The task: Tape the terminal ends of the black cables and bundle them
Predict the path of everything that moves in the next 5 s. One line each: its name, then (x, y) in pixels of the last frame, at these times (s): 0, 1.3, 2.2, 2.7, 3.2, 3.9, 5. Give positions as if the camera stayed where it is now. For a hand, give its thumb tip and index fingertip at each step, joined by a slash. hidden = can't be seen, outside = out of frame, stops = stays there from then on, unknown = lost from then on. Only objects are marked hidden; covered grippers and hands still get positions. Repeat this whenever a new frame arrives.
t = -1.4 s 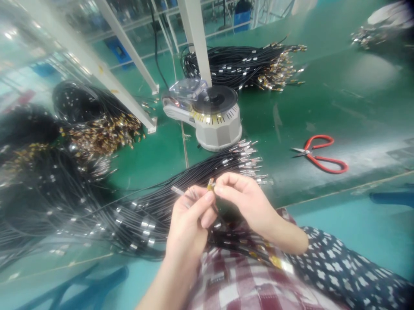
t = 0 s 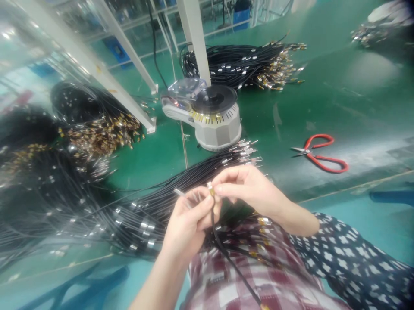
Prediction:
bunch of black cables with metal terminals: (193, 202) (206, 202) (213, 200) (223, 205) (222, 203) (217, 194) (196, 194)
black cable with taped terminal: (212, 192) (225, 197) (233, 197) (255, 202) hidden hidden hidden
left hand: (216, 193)/(216, 203) (229, 191)/(229, 207) (241, 197)/(232, 211) (244, 219)/(238, 201) (239, 213)/(232, 210) (227, 207)/(223, 203) (216, 192)/(214, 193)
right hand: (212, 191)/(212, 191) (217, 186)/(229, 193) (223, 190)/(236, 196) (260, 212)/(261, 215) (242, 218)/(233, 213) (228, 192)/(225, 182) (218, 129)/(220, 133)

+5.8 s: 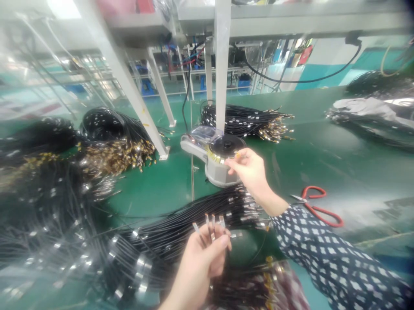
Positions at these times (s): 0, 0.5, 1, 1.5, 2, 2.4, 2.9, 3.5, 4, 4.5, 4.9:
bunch of black cables with metal terminals: (212, 232) (210, 232) (212, 238) (212, 233) (215, 235) (216, 238) (217, 238) (218, 230) (216, 230) (217, 231) (218, 238)
piece of yellow tape: (227, 162) (229, 177) (237, 238) (232, 237) (235, 229) (233, 234) (233, 232) (234, 230) (231, 231) (231, 229) (234, 231)
piece of yellow tape: (237, 153) (233, 167) (235, 181) (238, 198) (240, 216) (238, 217) (238, 217) (239, 218) (236, 217) (237, 215) (244, 207)
left hand: (231, 233)/(224, 237) (230, 233)/(223, 239) (235, 238)/(229, 236) (235, 236)/(229, 244) (234, 236)/(228, 222) (238, 240)/(233, 224) (239, 240)/(233, 224) (238, 235)/(228, 224) (236, 235)/(229, 237) (240, 239)/(228, 241) (242, 245)/(235, 254)
right hand: (224, 160)/(236, 159) (234, 169)/(234, 171) (235, 223)/(246, 251) (234, 238)/(232, 238) (238, 231)/(242, 235) (237, 234)/(241, 239) (235, 231)/(241, 238) (238, 230)/(239, 239) (234, 229)/(235, 242) (236, 227)/(236, 234) (237, 238)/(239, 240)

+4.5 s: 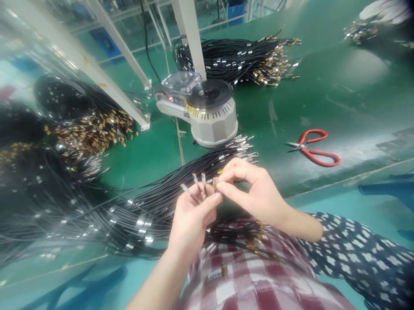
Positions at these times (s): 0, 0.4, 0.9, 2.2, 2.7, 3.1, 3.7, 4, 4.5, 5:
bunch of black cables with metal terminals: (201, 189) (201, 196) (206, 187) (178, 202) (179, 202) (181, 198) stops
piece of yellow tape: (221, 171) (226, 162) (234, 150) (221, 180) (215, 193) (211, 188) (212, 193) stops
left hand: (224, 193)/(214, 196) (226, 198)/(221, 206) (221, 193)/(220, 190) (213, 194)/(207, 193) (214, 193)/(208, 201) (216, 195)/(209, 191) (216, 198)/(206, 194) (212, 198)/(204, 189) (213, 199)/(206, 191) (212, 196)/(208, 192)
right hand: (220, 183)/(219, 190) (217, 193)/(220, 194) (233, 161)/(231, 165) (223, 169)/(224, 174) (216, 176)/(214, 182) (215, 190)/(216, 194) (213, 193)/(217, 197) (211, 194)/(213, 199) stops

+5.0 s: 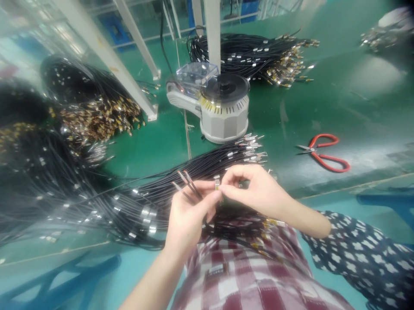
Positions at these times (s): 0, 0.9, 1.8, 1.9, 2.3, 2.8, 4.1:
bunch of black cables with metal terminals: (191, 189) (192, 185) (193, 185) (192, 186) (191, 186) (189, 185) (208, 186)
left hand: (222, 191)/(217, 187) (224, 193)/(214, 194) (223, 193)/(219, 197) (223, 193)/(218, 197) (224, 195)/(212, 194) (221, 191)/(216, 193) (226, 185)/(231, 191)
right hand: (222, 189)/(224, 194) (221, 185)/(220, 187) (217, 187)/(221, 189) (217, 187)/(221, 189) (216, 186)/(220, 189) (212, 185)/(217, 188) (211, 170)/(207, 177)

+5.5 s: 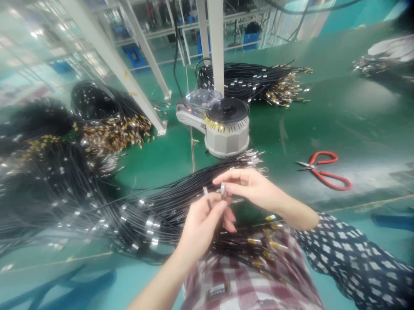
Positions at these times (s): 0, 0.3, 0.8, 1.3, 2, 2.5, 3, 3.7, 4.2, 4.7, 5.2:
bunch of black cables with metal terminals: (215, 198) (219, 193) (216, 190) (207, 189) (206, 193) (207, 191) (209, 193) (208, 194) (208, 197) (208, 195) (210, 198)
piece of yellow tape: hidden hidden hidden hidden hidden (214, 125) (216, 132) (229, 195) (228, 197) (236, 126) (223, 100)
piece of yellow tape: hidden hidden hidden hidden hidden hidden (211, 122) hidden hidden (239, 115) (221, 95)
left hand: (229, 199)/(230, 205) (232, 197)/(233, 212) (228, 195)/(229, 199) (218, 191)/(224, 194) (216, 195)/(221, 198) (217, 196)/(222, 200) (219, 197)/(225, 202) (221, 198)/(219, 197) (224, 200)/(222, 207) (224, 197)/(221, 197) (224, 205)/(223, 209)
right hand: (222, 186)/(214, 184) (211, 194)/(210, 192) (217, 186)/(217, 187) (223, 201)/(221, 196) (221, 134)/(217, 139) (219, 122)/(219, 126) (222, 120)/(214, 116) (222, 179)/(234, 204) (230, 178)/(229, 197) (240, 128)/(237, 131) (229, 108)/(225, 104)

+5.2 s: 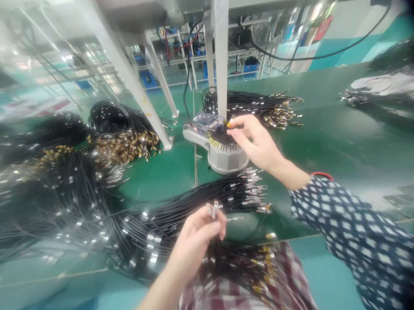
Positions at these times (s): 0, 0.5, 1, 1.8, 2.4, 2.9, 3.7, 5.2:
piece of yellow tape: (227, 126) (230, 203) (230, 211) (224, 209) stops
piece of yellow tape: (226, 121) (229, 196) (234, 199) (227, 198) (230, 195) (232, 195) (229, 193) (226, 192)
left hand: (226, 220)/(225, 224) (229, 216)/(226, 217) (231, 217)/(226, 203) (228, 216)/(223, 205) (224, 209)/(222, 213) (223, 208)/(219, 213) (225, 210)/(220, 209) (227, 217)/(227, 219)
right hand: (232, 132)/(229, 128) (233, 203)/(231, 204) (233, 212)/(238, 217) (225, 210)/(232, 214) (228, 209)/(229, 214) (230, 211)/(232, 216) (227, 207)/(231, 212) (223, 213)/(225, 211)

